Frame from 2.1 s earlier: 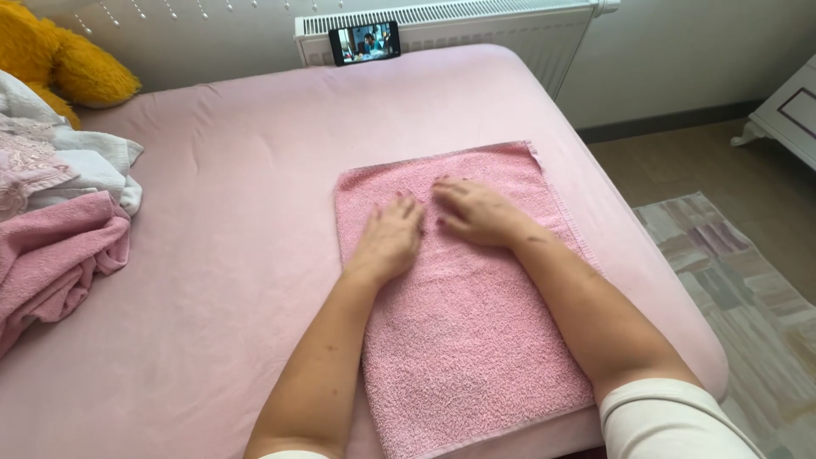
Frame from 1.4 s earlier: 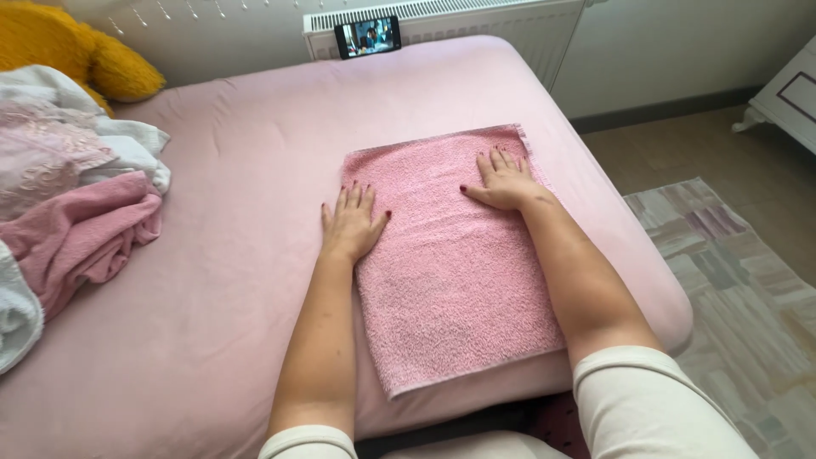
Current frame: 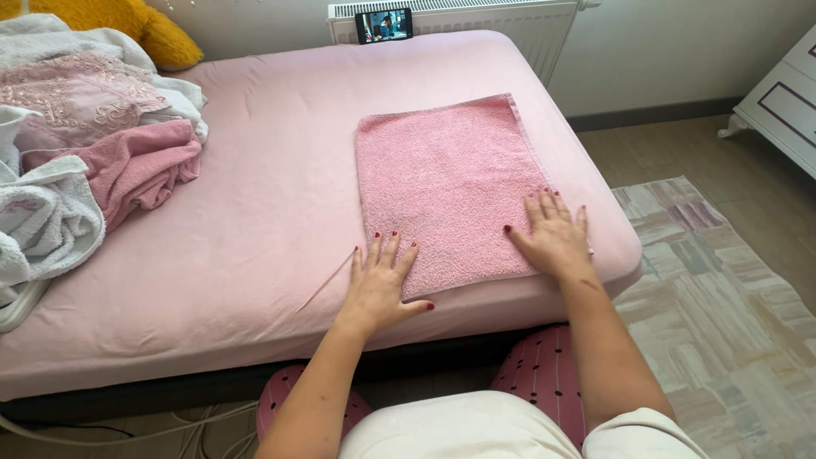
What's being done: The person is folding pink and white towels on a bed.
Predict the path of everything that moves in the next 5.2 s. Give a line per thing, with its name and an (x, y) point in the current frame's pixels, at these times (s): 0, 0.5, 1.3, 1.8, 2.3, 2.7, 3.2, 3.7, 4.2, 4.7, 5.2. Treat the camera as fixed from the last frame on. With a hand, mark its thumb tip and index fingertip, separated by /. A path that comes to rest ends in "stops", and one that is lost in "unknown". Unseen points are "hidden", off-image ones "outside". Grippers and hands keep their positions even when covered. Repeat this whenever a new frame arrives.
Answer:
small pink towel with lace trim: (456, 191) (456, 191) (453, 184) (452, 144) (441, 139) (439, 142) (442, 113) stops
left hand: (433, 310)/(416, 246) (393, 306)/(395, 265) (370, 255)/(377, 247) (356, 124)/(362, 126) (354, 114)/(353, 115) (358, 119)/(355, 109) (388, 103)/(398, 83) (431, 133)/(409, 114) (425, 146)/(405, 120) (439, 154)/(420, 120) (444, 152)/(422, 124)
right hand: (506, 226)/(526, 194) (527, 274)/(542, 224) (572, 215)/(571, 203) (534, 94)/(535, 97) (515, 89)/(520, 90) (506, 96)/(513, 94) (473, 85)/(484, 63) (434, 135)/(441, 102) (454, 115)/(472, 91) (428, 142)/(434, 111) (486, 130)/(507, 106)

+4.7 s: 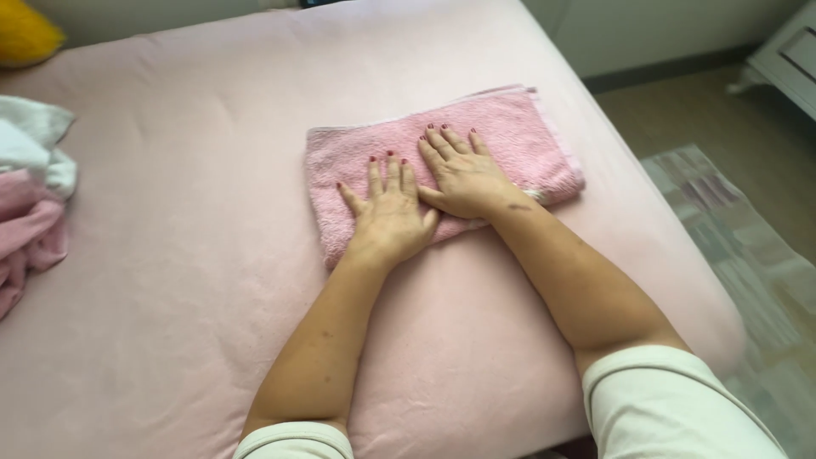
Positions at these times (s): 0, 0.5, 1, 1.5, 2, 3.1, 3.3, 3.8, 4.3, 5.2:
small pink towel with lace trim: (440, 168) (440, 168) (457, 190) (462, 188) (453, 195) (369, 203) (369, 203) (368, 194) (360, 202) (360, 202)
left hand: (437, 214)/(407, 160) (444, 213)/(410, 166) (450, 224)/(406, 172) (436, 240)/(409, 199) (480, 287)/(476, 235) (285, 188)/(324, 165) (325, 196)/(324, 170) (339, 210)/(318, 178) (360, 217)/(352, 188) (370, 229)/(346, 191)
right hand: (420, 189)/(425, 140) (501, 166)/(528, 126) (529, 167)/(571, 138) (571, 128)/(542, 123) (584, 139)/(566, 134) (337, 246)/(326, 208) (367, 246)/(341, 214) (362, 263)/(343, 225) (380, 219)/(366, 195) (381, 151)/(402, 108)

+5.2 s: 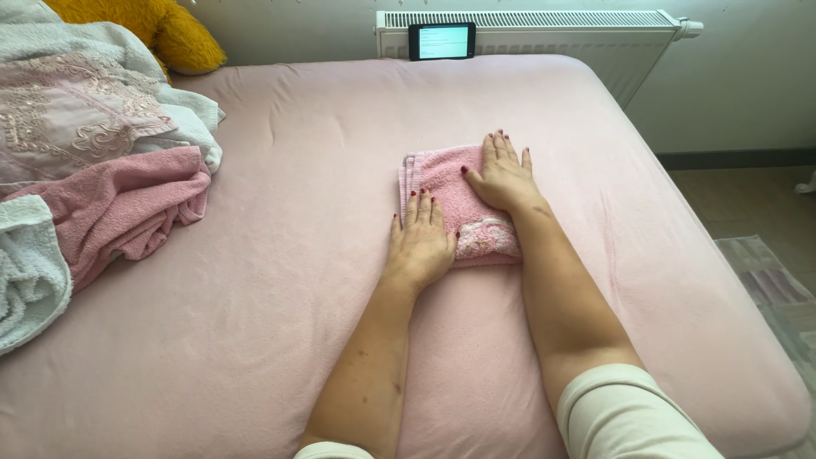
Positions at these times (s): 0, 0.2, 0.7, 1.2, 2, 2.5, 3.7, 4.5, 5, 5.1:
small pink towel with lace trim: (459, 204) (459, 204) (459, 204) (459, 204) (465, 197) (402, 159) (305, 113) stops
white towel with pink embroidery: (29, 272) (29, 272) (29, 272) (29, 272) (29, 272) (29, 272) (29, 272) (29, 272) outside outside
left hand: (452, 230)/(433, 196) (456, 230)/(433, 195) (452, 228)/(432, 193) (453, 227)/(433, 192) (439, 219)/(399, 171) (343, 174)/(326, 164) (270, 190)/(278, 193) (104, 267)/(89, 269) outside outside
right hand: (465, 168)/(488, 136) (428, 187)/(431, 157) (442, 175)/(459, 142) (462, 206)/(480, 169) (459, 260)/(457, 204) (433, 148)/(411, 120) (309, 187)/(303, 151) (348, 305)/(349, 259) (365, 308)/(356, 273) (365, 302)/(357, 268)

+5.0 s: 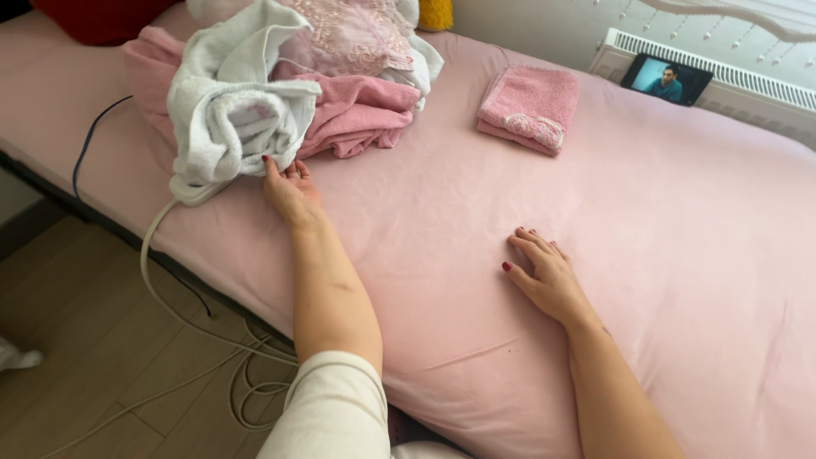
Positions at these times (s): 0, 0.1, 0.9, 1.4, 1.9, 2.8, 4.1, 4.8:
white towel with pink embroidery: (236, 108) (241, 111) (477, 230) (592, 224) (546, 218) (533, 212) (579, 204) (576, 241)
left hand: (263, 158)/(270, 150) (276, 155)/(271, 145) (490, 204)/(490, 184) (454, 195)/(460, 176) (424, 177)/(443, 158) (329, 152)/(351, 132) (377, 194)/(374, 183) (333, 203)/(320, 191)
right hand: (508, 268)/(512, 239) (511, 264)/(515, 236) (632, 210)/(614, 194) outside (630, 263)/(675, 223) outside (809, 329)/outside (814, 426)/(794, 423)

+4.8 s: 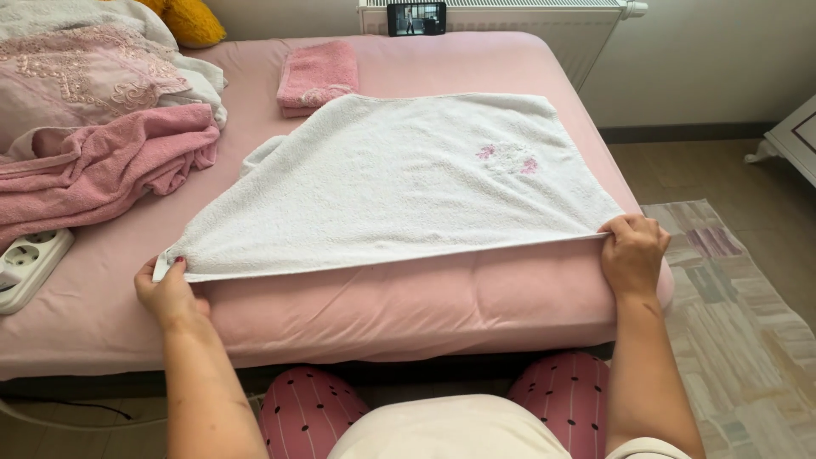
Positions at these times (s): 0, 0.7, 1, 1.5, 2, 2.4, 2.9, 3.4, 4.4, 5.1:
white towel with pink embroidery: (408, 185) (411, 200) (409, 207) (418, 219) (414, 213) (414, 216) (417, 215) stops
left hand: (180, 259)/(160, 255) (201, 232)/(190, 224) (252, 184)/(240, 187) (256, 164)/(250, 143) (235, 162)/(228, 150) (221, 160)/(225, 159) (223, 154)/(226, 151) (328, 153)/(309, 131) (265, 146)/(237, 133) (321, 204)/(295, 175)
right hand: (611, 232)/(602, 237) (518, 192)/(517, 177) (419, 203)/(426, 171) (418, 223)/(426, 191) (419, 226)/(424, 193) (421, 227)/(428, 194) (421, 229)/(426, 194) (421, 226)/(427, 193) (428, 225)/(431, 192) (417, 227)/(420, 191)

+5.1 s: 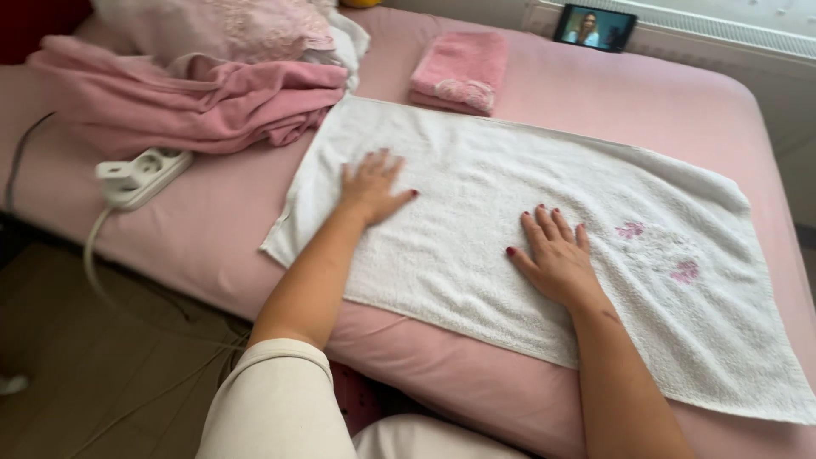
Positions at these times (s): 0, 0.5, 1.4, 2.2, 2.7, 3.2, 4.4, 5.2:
white towel with pink embroidery: (523, 242) (523, 242) (530, 249) (506, 240) stops
left hand: (418, 195)/(402, 158) (332, 219)/(309, 193) (275, 239)/(281, 224) (341, 192)/(342, 169) (355, 137)/(340, 125) (353, 138)/(338, 117) (410, 136)/(391, 115) (504, 204)/(494, 169)
right hand: (508, 251)/(524, 214) (505, 250)/(518, 215) (504, 255)/(519, 221) (480, 285)/(505, 231) (478, 295)/(503, 235) (479, 294)/(500, 234) (485, 290)/(505, 236) (528, 261)/(553, 223)

